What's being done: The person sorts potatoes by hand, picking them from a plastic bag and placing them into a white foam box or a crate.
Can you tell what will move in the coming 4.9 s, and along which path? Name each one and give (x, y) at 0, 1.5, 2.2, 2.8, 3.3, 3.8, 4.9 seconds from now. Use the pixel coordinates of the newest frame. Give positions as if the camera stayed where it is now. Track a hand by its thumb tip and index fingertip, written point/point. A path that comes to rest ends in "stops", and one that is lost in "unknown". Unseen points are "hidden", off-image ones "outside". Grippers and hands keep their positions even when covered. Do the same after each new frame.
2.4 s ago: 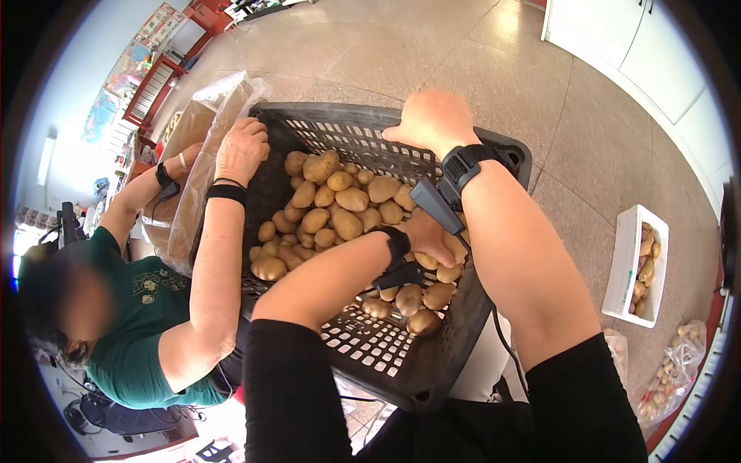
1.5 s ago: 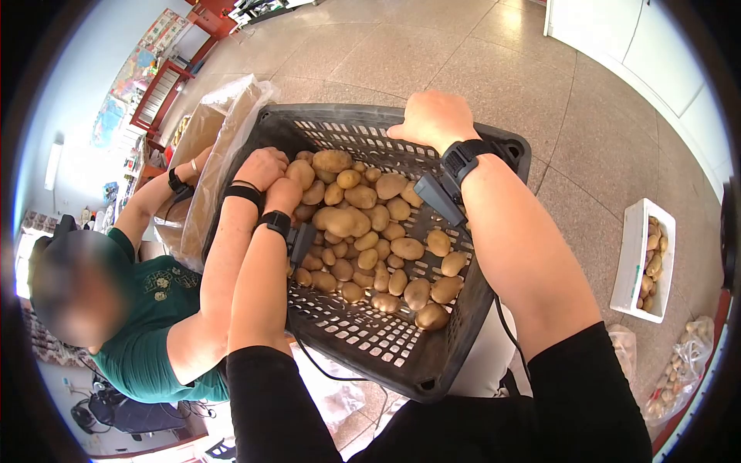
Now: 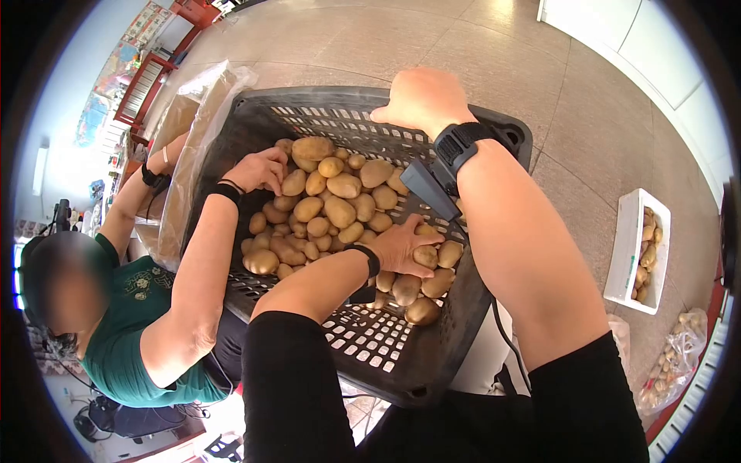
small yellow potato: (426, 256) (408, 227) hidden hidden hidden hidden hidden
left hand: (426, 276)/(440, 239) (394, 245)/(401, 209) (277, 174)/(258, 182) (360, 204)/(351, 196) (355, 256)/(370, 251) (303, 179)/(293, 158) (384, 295)/(392, 261)

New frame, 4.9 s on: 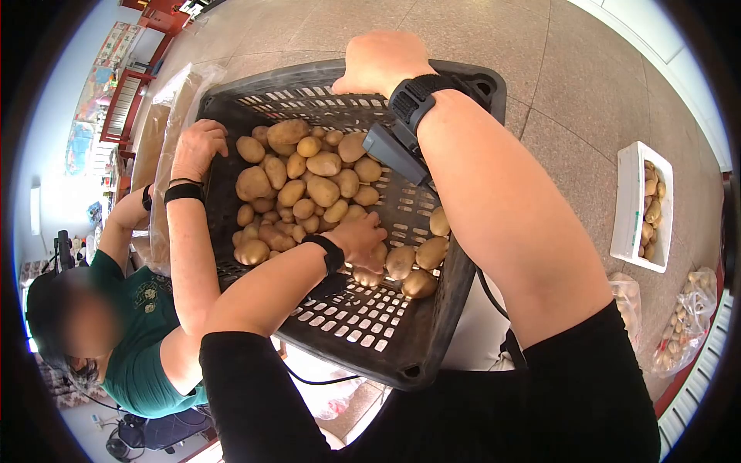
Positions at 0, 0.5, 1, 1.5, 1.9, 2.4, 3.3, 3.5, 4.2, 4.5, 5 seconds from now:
small oblong potato: (367, 275) (367, 275) (367, 275) (375, 278) (376, 280) (377, 281) (381, 290) (349, 228) hidden hidden hidden
left hand: (376, 270)/(381, 234) (379, 273)/(384, 239) (368, 279)/(375, 254) (380, 290)/(382, 280) (385, 296)/(386, 288) (386, 295)/(385, 284) (389, 294)/(387, 288) (353, 240)/(350, 227) (269, 208)/(268, 203) (305, 215)/(315, 195) (429, 272)/(430, 237)

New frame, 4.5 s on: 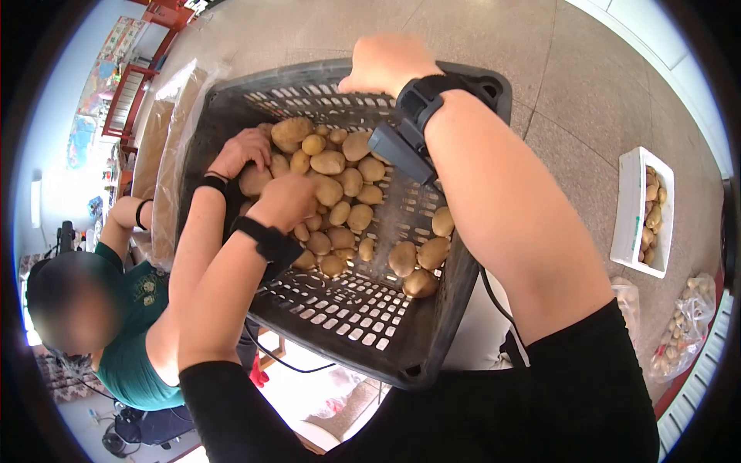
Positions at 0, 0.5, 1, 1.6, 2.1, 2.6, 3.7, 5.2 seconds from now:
left hand: (309, 213)/(319, 193) (431, 273)/(432, 237) (433, 257)/(424, 249) (258, 130)/(255, 146) (269, 122)/(256, 122) (423, 210)/(418, 176) (387, 194)/(393, 156) (456, 191)/(465, 179)

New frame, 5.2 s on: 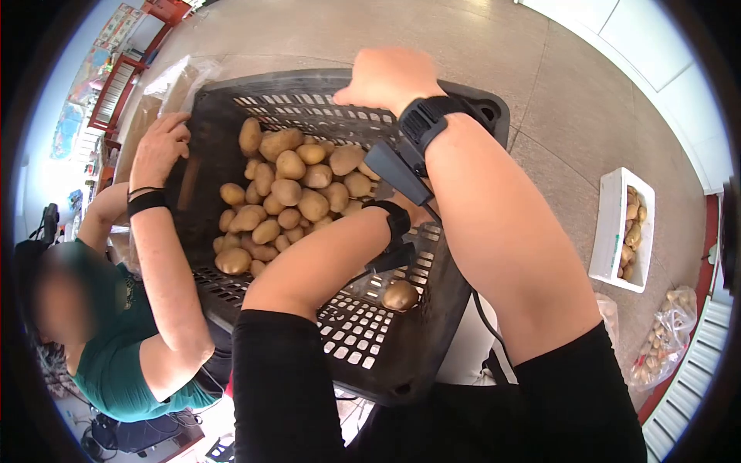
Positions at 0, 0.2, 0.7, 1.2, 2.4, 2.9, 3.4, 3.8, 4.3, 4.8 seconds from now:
round shiny brown potato: (399, 295) (399, 295) (400, 299) (405, 258) hidden hidden hidden hidden hidden hidden
left hand: (442, 210)/(451, 198) (442, 217)/(446, 208) (391, 310)/(389, 286) (392, 270)/(395, 254) (272, 162)/(262, 155) unknown
right hand: (344, 97)/(373, 87) (343, 97)/(372, 87) (342, 96)/(372, 86) (345, 97)/(372, 85) (696, 289)/(687, 284) unknown

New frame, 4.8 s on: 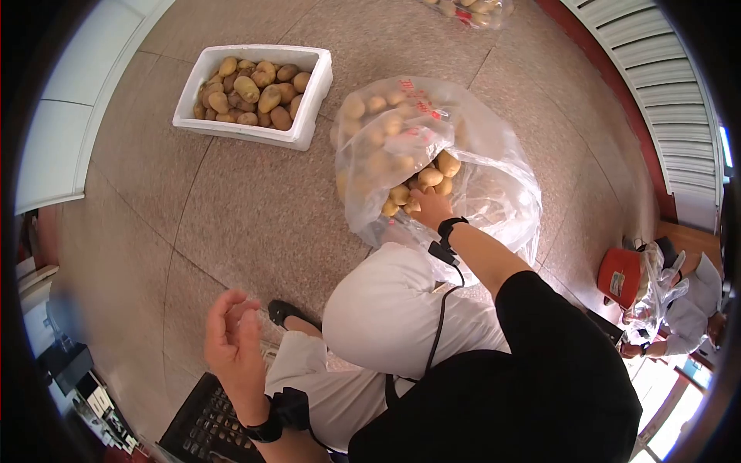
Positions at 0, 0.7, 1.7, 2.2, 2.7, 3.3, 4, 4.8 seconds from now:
oval golden potato: hidden hidden (198, 361) (208, 377) (230, 379) (221, 382) (224, 384) outside
oval tan potato: hidden hidden (205, 363) (188, 339) (190, 350) (179, 359) (185, 357) outside
left hand: (249, 313)/(238, 294) (247, 307)/(241, 289) (173, 348)/(190, 334) (172, 365)/(182, 359) (171, 362)/(208, 350) (174, 375)/(184, 342) (176, 384)/(176, 347) unknown
right hand: (414, 208)/(418, 197) (411, 220)/(419, 203) (209, 377)/(182, 355) (164, 326)/(168, 324) (201, 367)/(173, 330) (196, 360)/(169, 342) (196, 338)/(185, 333) (184, 331)/(185, 328)

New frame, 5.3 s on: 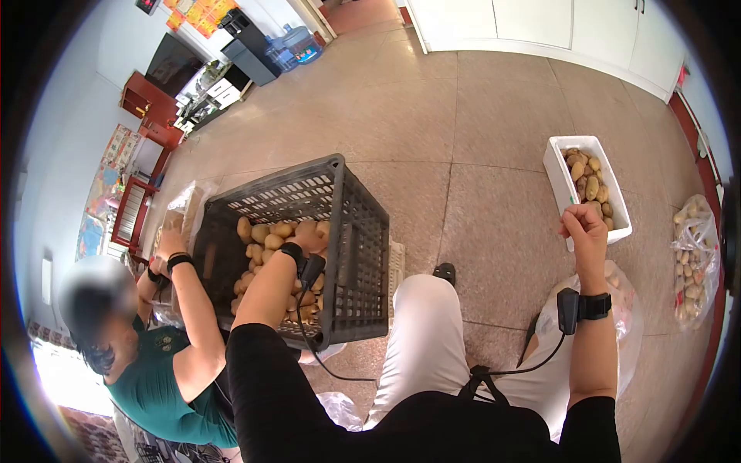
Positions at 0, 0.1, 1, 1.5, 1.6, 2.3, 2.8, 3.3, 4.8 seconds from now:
round yellow potato: hidden hidden hidden hidden hidden hidden (584, 345) (622, 317) (526, 253)
plump brown potato: hidden hidden hidden hidden hidden hidden hidden (633, 329) (548, 228)
left hand: (329, 243)/(325, 240) (337, 252)/(331, 249) (356, 120)/(347, 112) (556, 243)/(547, 235) (551, 239)/(544, 231) (550, 234)/(544, 230) (560, 241)/(556, 237) (571, 245)/(566, 242) (538, 197)/(554, 226)
right hand: (568, 215)/(567, 216) (567, 214)/(567, 215) (575, 218)/(575, 215) (627, 335)/(623, 336) (597, 360)/(594, 362) (584, 340)/(587, 351) (581, 337)/(588, 350) (640, 340)/(625, 312) (556, 249)/(556, 201)

